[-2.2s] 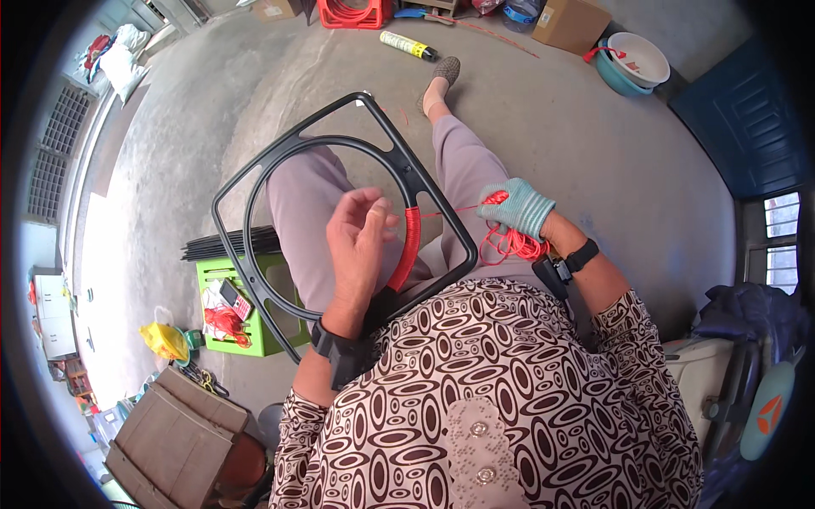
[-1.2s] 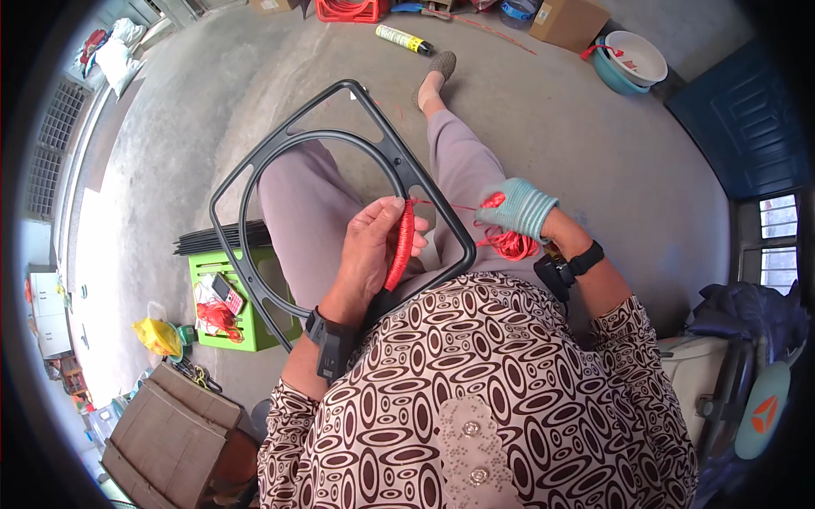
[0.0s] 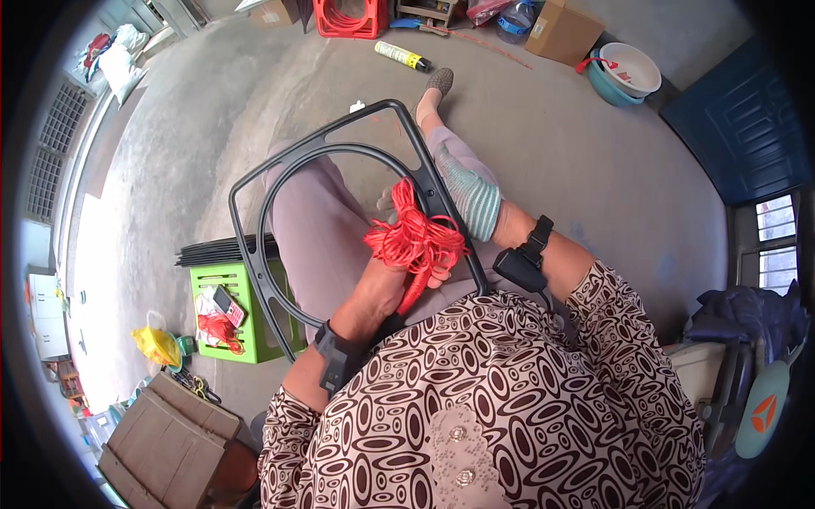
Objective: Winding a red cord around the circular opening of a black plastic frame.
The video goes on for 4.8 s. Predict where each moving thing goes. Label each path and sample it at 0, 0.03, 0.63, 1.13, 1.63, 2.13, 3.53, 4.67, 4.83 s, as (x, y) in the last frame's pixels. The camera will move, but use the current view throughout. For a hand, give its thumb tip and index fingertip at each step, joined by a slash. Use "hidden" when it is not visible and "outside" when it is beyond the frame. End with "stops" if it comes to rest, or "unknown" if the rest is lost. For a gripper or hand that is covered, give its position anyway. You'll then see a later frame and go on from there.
black plastic frame with circular opening: (352, 234) (351, 234) (342, 232) (338, 232) (336, 233) (336, 236) (348, 231) (345, 231) (333, 236)
bundle of red cord: (411, 233) (411, 232) (436, 273) (422, 271) (466, 262) (484, 218) (466, 248) (559, 218) (604, 202)
left hand: (423, 231)/(441, 237) (424, 233)/(440, 237) (402, 226)/(407, 232) (397, 219)/(408, 223) (399, 222)/(404, 234) (394, 220)/(399, 232) (407, 225)/(415, 237) (419, 210)/(430, 222) (372, 195)/(388, 204)
right hand: (426, 161)/(407, 182) (424, 164)/(406, 184) (428, 260)/(431, 257) (425, 261)/(430, 248) (462, 250)/(458, 245) (495, 181)/(483, 191) (442, 230)/(433, 234) (543, 193)/(539, 186) (610, 172)/(601, 174)

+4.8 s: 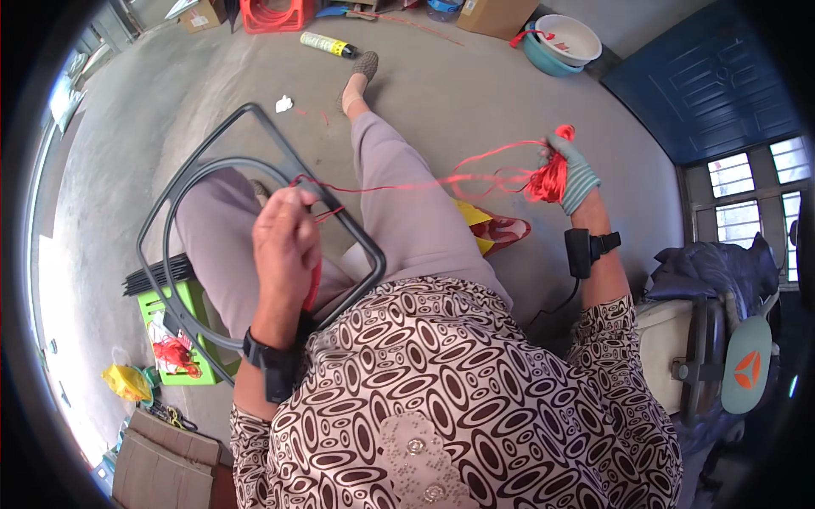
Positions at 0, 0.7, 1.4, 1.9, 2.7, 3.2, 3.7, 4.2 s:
bundle of red cord: (549, 171) (561, 163) (391, 211) (401, 160) (424, 247) (433, 249) (412, 206) (414, 183)
left hand: (290, 193)/(309, 201) (320, 201)/(326, 197) (351, 199)/(356, 198) (381, 226)/(360, 181) (385, 231)/(382, 240) (389, 234)/(387, 244) stops
right hand: (552, 138)/(543, 141) (574, 145)/(565, 144) (431, 155)/(457, 101) (407, 137)/(382, 126) (423, 246)/(407, 224) (432, 251)/(413, 232) (418, 223)/(402, 198) (427, 190)/(418, 166)

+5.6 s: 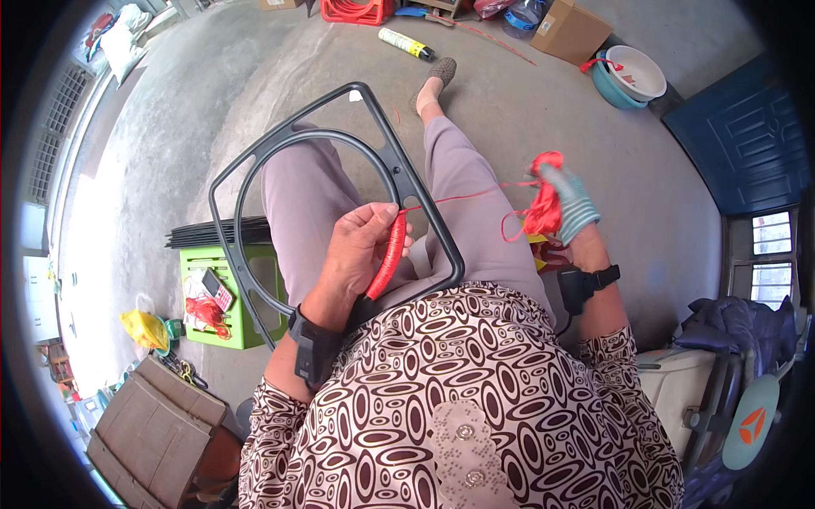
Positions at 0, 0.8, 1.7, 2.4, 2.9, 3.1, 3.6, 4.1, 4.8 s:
black plastic frame with circular opening: (330, 219) (372, 212) (348, 214) (352, 211) (357, 216) (360, 209) (342, 216) (347, 217) (348, 213)
bundle of red cord: (544, 200) (428, 218) (438, 267) (467, 160) (392, 206) (408, 225) (428, 245) (441, 263) (527, 217)
left hand: (390, 205)/(399, 214) (426, 222)/(440, 217) (405, 208)/(412, 220) (410, 209)/(419, 219) (414, 223)/(431, 225) (407, 216)/(429, 218) (405, 215)/(416, 211) (410, 214)/(415, 225) (403, 204)/(415, 213)
right hand: (546, 165)/(538, 167) (449, 132)/(416, 138) (442, 242)/(435, 237) (497, 139)/(486, 146) (422, 153)/(406, 175) (437, 141)/(411, 161) (430, 241)/(427, 221) (433, 246)/(436, 241) (534, 176)/(524, 183)

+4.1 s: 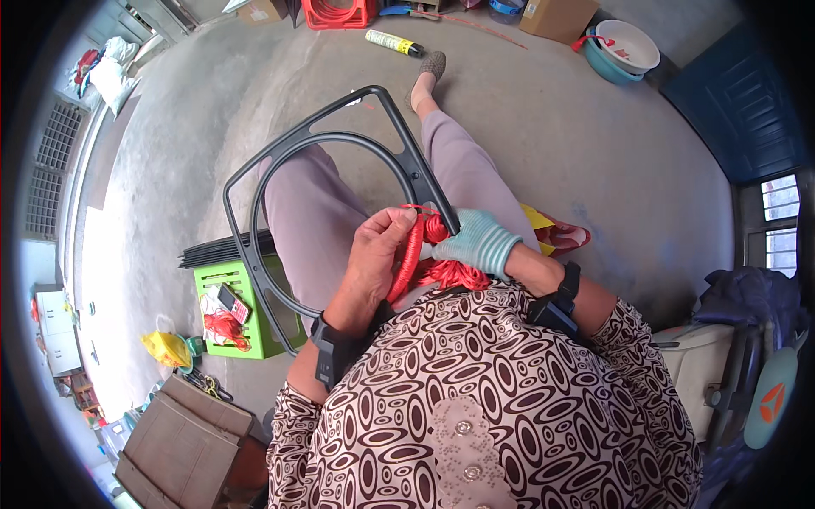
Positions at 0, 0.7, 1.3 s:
bundle of red cord: (444, 258) (528, 204) (427, 222)
left hand: (407, 213)/(413, 223) (399, 204)/(412, 212) (413, 216)/(432, 219)
right hand: (434, 242)/(437, 237) (531, 162)/(522, 169) (425, 196)/(416, 208)

